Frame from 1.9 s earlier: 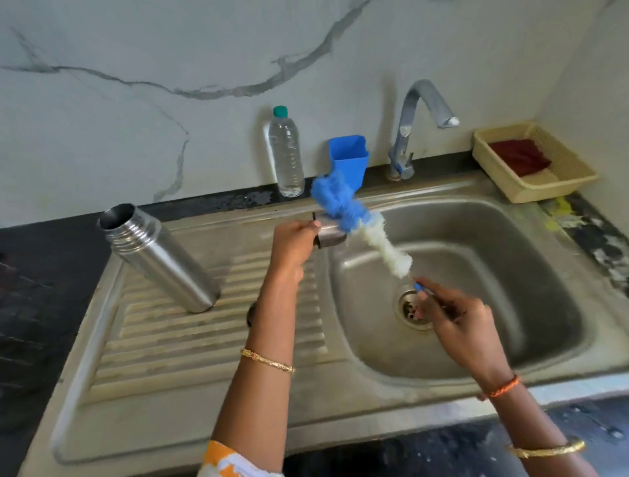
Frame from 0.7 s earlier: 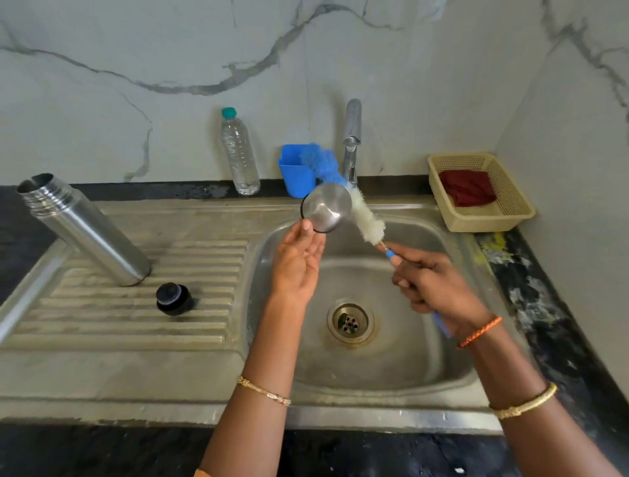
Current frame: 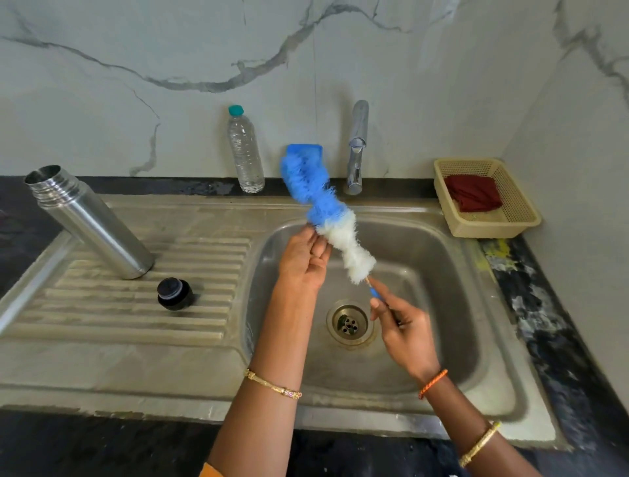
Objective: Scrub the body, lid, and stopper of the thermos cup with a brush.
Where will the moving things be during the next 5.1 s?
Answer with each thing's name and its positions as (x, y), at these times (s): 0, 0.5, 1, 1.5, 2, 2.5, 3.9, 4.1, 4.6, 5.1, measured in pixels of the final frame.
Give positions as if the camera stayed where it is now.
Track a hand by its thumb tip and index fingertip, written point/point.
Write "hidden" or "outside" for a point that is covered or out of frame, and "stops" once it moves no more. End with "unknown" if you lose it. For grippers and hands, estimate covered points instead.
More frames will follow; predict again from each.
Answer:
steel cup-shaped thermos lid: (329, 202) (329, 197) (322, 212) (333, 221) (321, 241) (276, 239) (290, 251) (287, 240) (289, 241) (263, 238)
blue and white bottle brush: (346, 243) (351, 238) (360, 204) (352, 197) (344, 209) (348, 265) (344, 284) (346, 282) (356, 292) (362, 254)
left hand: (320, 223)/(327, 215) (317, 226)/(320, 217) (303, 215)/(297, 213) (320, 224)/(317, 218) (306, 235)/(309, 236) (261, 221)/(282, 226) (297, 228)/(293, 237) (285, 223)/(296, 225) (285, 219)/(294, 228) (245, 229)/(276, 237)
right hand: (375, 300)/(373, 274) (381, 289)/(380, 263) (390, 256)/(383, 232) (373, 254)/(372, 228) (381, 251)/(370, 236) (394, 298)/(380, 285) (392, 314)/(375, 301) (389, 319)/(371, 315) (402, 331)/(383, 330) (389, 301)/(372, 293)

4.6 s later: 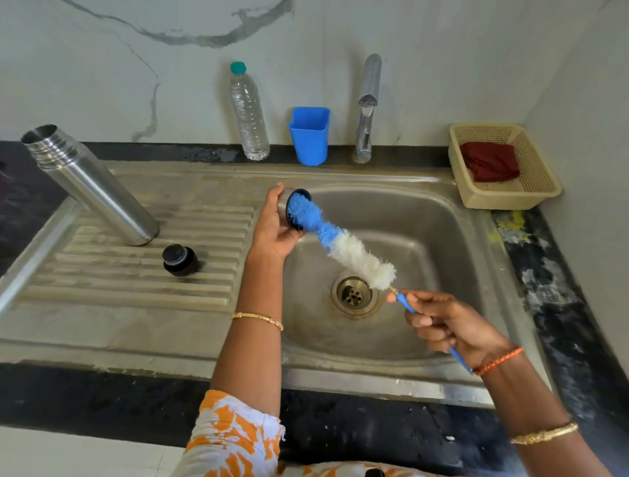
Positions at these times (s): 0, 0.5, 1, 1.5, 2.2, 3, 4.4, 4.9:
steel cup-shaped thermos lid: (294, 208) (267, 206) (208, 203) (189, 214) (183, 223) stops
black thermos stopper: (180, 260) (180, 260) (180, 260) (180, 260) (172, 259) (277, 222) (320, 194) (310, 192)
blue and white bottle brush: (362, 261) (369, 222) (272, 203) (248, 208) (249, 213) (361, 235) (387, 228) (368, 245)
left hand: (290, 185)/(299, 195) (248, 195)/(281, 204) (216, 195)/(191, 177) (196, 221)/(189, 217) (193, 270)/(171, 237) (254, 199)/(293, 221) (301, 172)/(303, 189) (286, 182)/(305, 189)
right hand: (407, 300)/(387, 299) (395, 270)/(378, 262) (289, 248)/(283, 242) (265, 254)/(252, 245) (265, 260)/(254, 252) (387, 294)/(376, 279) (416, 283)/(412, 256) (401, 296)/(393, 268)

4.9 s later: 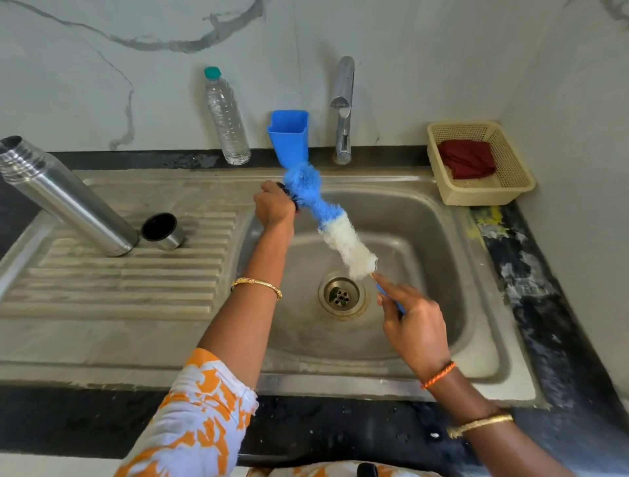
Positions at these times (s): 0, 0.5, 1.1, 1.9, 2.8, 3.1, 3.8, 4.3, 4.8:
black thermos stopper: (289, 195) (286, 181) (283, 196) (282, 188) (288, 204) (302, 206) (294, 202) (293, 220) (309, 207)
blue and white bottle brush: (348, 246) (352, 223) (340, 227) (363, 229) (359, 232) (352, 235) (349, 234) (346, 252) (359, 232)
left hand: (265, 186)/(284, 192) (288, 181)/(301, 173) (266, 169)/(274, 190) (265, 176)/(283, 187) (292, 189)/(288, 195) (300, 189)/(297, 196) (274, 182)/(276, 197) (269, 199)/(286, 208) (296, 192)/(309, 211)
right hand: (382, 296)/(372, 268) (374, 278)/(371, 256) (377, 274)/(371, 249) (387, 274)/(385, 253) (383, 283)/(376, 280) (374, 285)/(369, 267) (382, 287)/(372, 262) (389, 302)/(376, 275) (389, 282)/(383, 262)

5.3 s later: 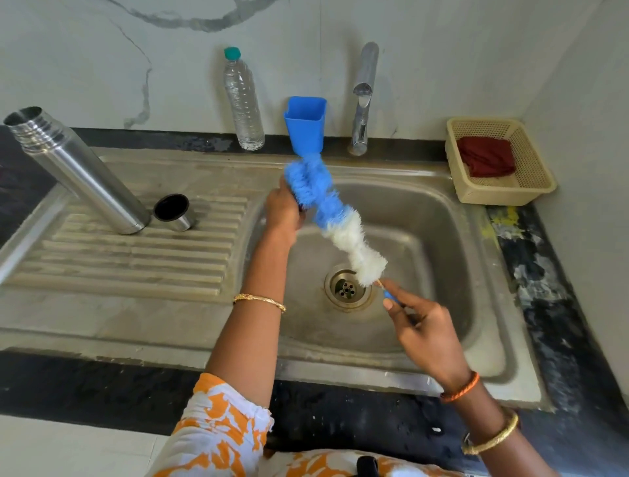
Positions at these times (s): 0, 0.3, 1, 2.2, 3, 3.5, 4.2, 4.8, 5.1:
black thermos stopper: (302, 207) (308, 207) (324, 208) (174, 232) (162, 236) (154, 238) (148, 238) stops
blue and white bottle brush: (355, 246) (339, 216) (334, 208) (281, 203) (263, 217) (256, 226) (318, 101) (348, 27) (338, 68)
blue plastic holder cup: (306, 125) (306, 125) (306, 125) (306, 125) (306, 125) (306, 125) (303, 123) (313, 133) (318, 137)
left hand: (290, 179)/(298, 194) (306, 180)/(313, 198) (315, 190)/(327, 211) (182, 229)/(172, 227) (151, 237)/(151, 232) (146, 233)/(134, 231) (283, 140)/(283, 126) (309, 135)/(283, 88) (312, 131)/(295, 111)
right hand: (384, 301)/(379, 276) (372, 265)/(367, 243) (366, 256)/(356, 238) (274, 255)/(263, 241) (238, 264)/(241, 245) (233, 266)/(219, 252) (270, 2)/(277, 19) outside outside

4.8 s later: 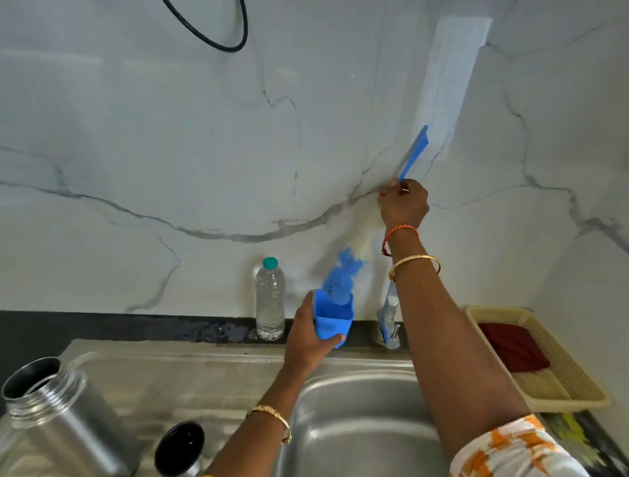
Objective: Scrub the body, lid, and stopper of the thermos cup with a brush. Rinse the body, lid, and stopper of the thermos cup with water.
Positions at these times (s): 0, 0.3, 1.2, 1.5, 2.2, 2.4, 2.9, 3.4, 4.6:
steel thermos body: (74, 428) (74, 428) (74, 428) (74, 428) (74, 428) (74, 428) (74, 428) (75, 418) outside
blue and white bottle brush: (368, 236) (358, 263) (365, 265) (360, 269) (356, 281) stops
left hand: (344, 337)/(315, 289) (343, 329)/(324, 307) (328, 330)/(308, 297) (323, 325)/(317, 304) outside outside (55, 466)/(15, 422) (64, 444)/(46, 399) (404, 451)/(377, 463)
right hand: (392, 183)/(386, 185) (373, 221)/(370, 225) (363, 265)/(377, 256) (354, 269)/(353, 276) outside outside outside/(128, 416) (45, 458)/(107, 399) outside/(386, 444)

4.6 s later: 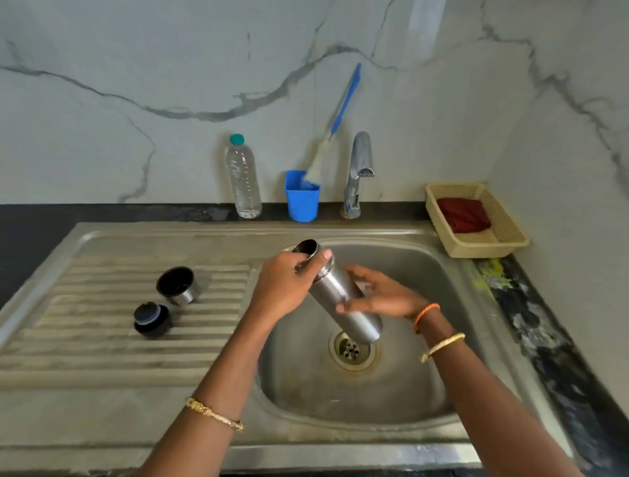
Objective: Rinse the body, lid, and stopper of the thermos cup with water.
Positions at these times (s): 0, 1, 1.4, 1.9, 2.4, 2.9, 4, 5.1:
steel thermos body: (339, 291) (353, 281) (363, 288) (360, 277) (348, 266) (349, 279) (350, 300) (360, 295)
left hand: (329, 248)/(319, 273) (342, 245)/(342, 252) (352, 249)/(340, 251) (372, 246)/(340, 227) (354, 270)/(328, 243) (342, 278)/(326, 267) (332, 280)/(315, 265) (317, 257)/(314, 260)
right hand: (336, 308)/(333, 269) (348, 198)/(346, 204) (361, 242)/(357, 246) (344, 289)/(360, 261) (339, 291)/(345, 256) (346, 266)/(356, 257) (336, 270)/(329, 285) (326, 294)/(318, 252)

